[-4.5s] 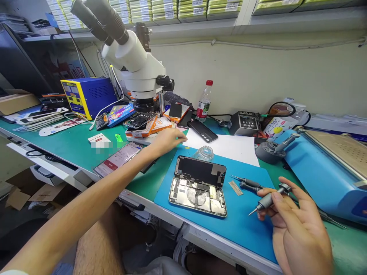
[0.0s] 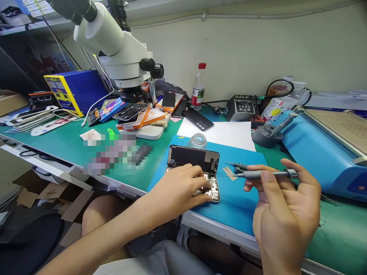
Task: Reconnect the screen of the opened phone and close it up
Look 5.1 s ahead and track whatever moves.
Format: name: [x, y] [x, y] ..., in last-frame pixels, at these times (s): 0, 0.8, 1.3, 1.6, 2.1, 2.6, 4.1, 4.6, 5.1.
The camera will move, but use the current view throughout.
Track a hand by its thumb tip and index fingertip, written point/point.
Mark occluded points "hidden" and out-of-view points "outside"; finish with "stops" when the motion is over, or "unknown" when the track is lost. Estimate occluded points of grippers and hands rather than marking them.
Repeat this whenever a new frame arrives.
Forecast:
gray precision screwdriver: [265, 174] [265, 177] [262, 175] [260, 175] [269, 180] [258, 186] [259, 183] stops
small silver metal cover plate: [208, 188] [187, 147] [190, 137] stops
left hand: [212, 197]/[209, 190] [185, 142]/[188, 147] [190, 137]/[192, 138] [191, 133]/[190, 135] [164, 150]/[168, 148] [170, 158]/[167, 140] [171, 162]/[173, 156] stops
right hand: [265, 169]/[283, 159] [264, 169]/[284, 159] [259, 167]/[279, 157] [256, 168]/[275, 158] [261, 167]/[275, 148] [243, 180]/[244, 176] [189, 175]/[188, 172] stops

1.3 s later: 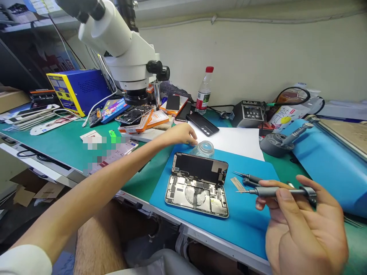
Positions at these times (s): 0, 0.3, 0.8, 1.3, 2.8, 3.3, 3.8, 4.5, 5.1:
gray precision screwdriver: [276, 192] [274, 191] [284, 197] [270, 202] [273, 199] stops
left hand: [195, 144]/[196, 145] [196, 139]/[195, 142] [168, 158]/[173, 157] [174, 166]/[172, 147] [175, 170]/[177, 163] [174, 170]/[176, 163] [174, 170]/[176, 163] [174, 170]/[174, 165] [172, 171]/[173, 167]
right hand: [277, 186]/[298, 174] [273, 186]/[293, 175] [279, 184]/[294, 164] [255, 196]/[254, 190] [194, 186]/[193, 182] [195, 183]/[194, 183] [195, 184]/[194, 183] [228, 181]/[224, 181] [219, 184]/[216, 181]

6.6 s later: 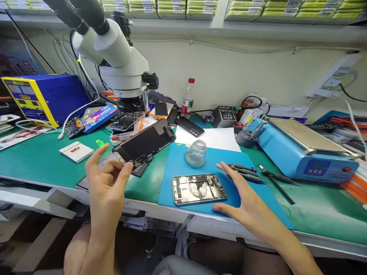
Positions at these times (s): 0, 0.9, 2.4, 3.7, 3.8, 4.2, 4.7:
black phone screen panel: [146, 144] [149, 168] [149, 168] [148, 168] [147, 167] [147, 160] [200, 158]
small clear glass jar: [196, 154] [196, 154] [198, 154] [224, 150] [224, 150] [223, 150] [221, 147]
left hand: [134, 162]/[110, 144] [148, 179]/[149, 181] [190, 194]/[187, 174] [143, 177]/[133, 168] [141, 174]/[130, 165] [142, 164]/[136, 160] [189, 155]/[186, 157]
right hand: [213, 201]/[219, 164] [212, 193]/[219, 165] [196, 160]/[199, 149] [219, 153]/[226, 140] unknown

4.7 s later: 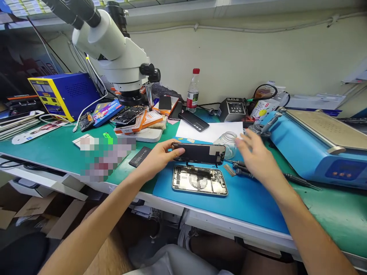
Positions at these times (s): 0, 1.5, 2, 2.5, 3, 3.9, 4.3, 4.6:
left hand: [186, 149]/[184, 151] [187, 153]/[189, 153] [187, 154]/[191, 153] stops
right hand: [236, 138]/[243, 129] [201, 174]/[194, 173] [201, 175]/[194, 174] [201, 173]/[193, 175] [201, 172]/[192, 173] [201, 173]/[189, 173] [209, 171]/[201, 172] [204, 172]/[198, 173]

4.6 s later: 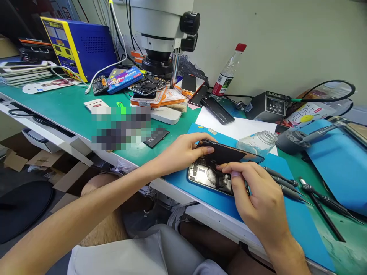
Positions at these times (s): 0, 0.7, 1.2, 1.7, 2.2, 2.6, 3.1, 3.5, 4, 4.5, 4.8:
right hand: [233, 172]/[223, 171] [231, 171]/[221, 169] [225, 176]/[216, 169] [225, 174]/[216, 171] [226, 175]/[217, 175] [237, 177]/[223, 174] [261, 183]/[249, 180] [255, 181]/[244, 179] [248, 179]/[238, 176] [261, 182]/[249, 181] [252, 181]/[241, 180]

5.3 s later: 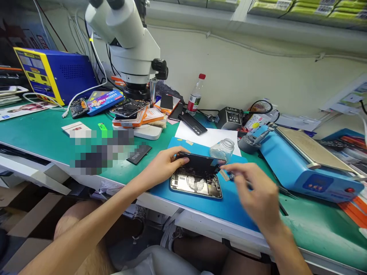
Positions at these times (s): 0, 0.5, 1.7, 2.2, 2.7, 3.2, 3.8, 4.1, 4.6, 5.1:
black phone screen panel: [200, 164] [201, 162] [198, 160] [198, 159] [198, 159] [198, 159] [198, 159] [198, 159] [198, 159] [194, 180]
gray precision screwdriver: [245, 182] [245, 182] [245, 182] [243, 178] [228, 187] [233, 192] [235, 198] [235, 199] [234, 201] hidden
small clear glass jar: [222, 150] [225, 148] [204, 146] stops
tiny gold-colored metal bracket: [179, 140] [179, 140] [179, 140] [179, 140] [179, 140] [179, 140] [179, 136] [181, 143] [181, 150] [173, 159]
left hand: [190, 158]/[192, 157] [186, 157]/[189, 154] [184, 157]/[186, 145] [171, 138]/[174, 134] [166, 146]/[172, 139] [178, 135]/[181, 137] [179, 134]/[178, 135] [180, 140]/[179, 138] [179, 151]/[181, 152] [166, 160]/[174, 161]
right hand: [235, 169]/[227, 166] [219, 149]/[226, 137] [229, 120]/[215, 128] [237, 177]/[235, 176] [237, 175]/[237, 175] [229, 179]/[228, 176] [233, 183]/[228, 178] [233, 183]/[227, 178] [230, 182]/[223, 178] [206, 193]/[203, 172]

